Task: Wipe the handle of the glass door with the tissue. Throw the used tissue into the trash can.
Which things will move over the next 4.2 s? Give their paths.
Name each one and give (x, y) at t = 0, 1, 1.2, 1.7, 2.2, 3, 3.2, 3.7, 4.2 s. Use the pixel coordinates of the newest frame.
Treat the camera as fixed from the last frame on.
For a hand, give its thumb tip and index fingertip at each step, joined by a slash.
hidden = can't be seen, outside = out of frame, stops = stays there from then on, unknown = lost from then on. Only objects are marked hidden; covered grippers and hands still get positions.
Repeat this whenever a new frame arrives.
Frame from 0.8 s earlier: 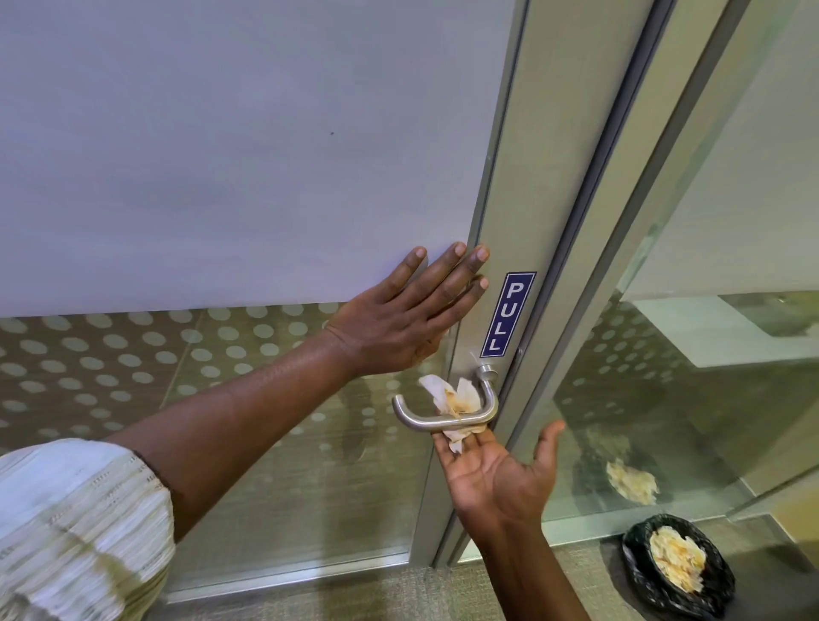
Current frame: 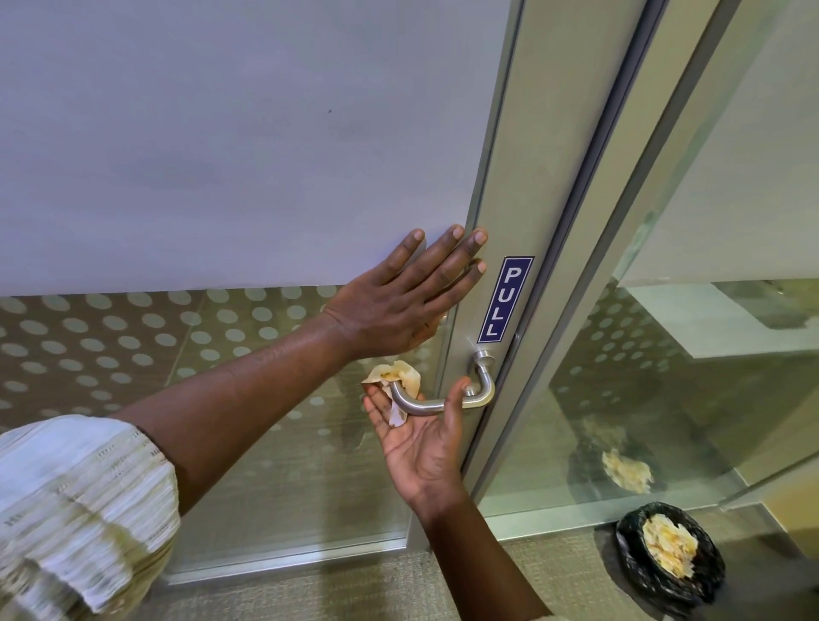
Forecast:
crumpled stained white tissue: (394, 384) (496, 385) (512, 350) (613, 374) (812, 432) outside outside outside (750, 538)
left hand: (436, 291)/(471, 245) (436, 291)/(470, 245) (436, 294)/(471, 245) (527, 359)/(539, 294) (713, 433)/(716, 375) outside outside (763, 492)/(771, 461) (708, 533)/(707, 509)
right hand: (454, 372)/(393, 371) (503, 393)/(497, 390) (523, 352)/(521, 350) (622, 379)/(629, 373) outside outside outside outside (749, 540)/(755, 540)

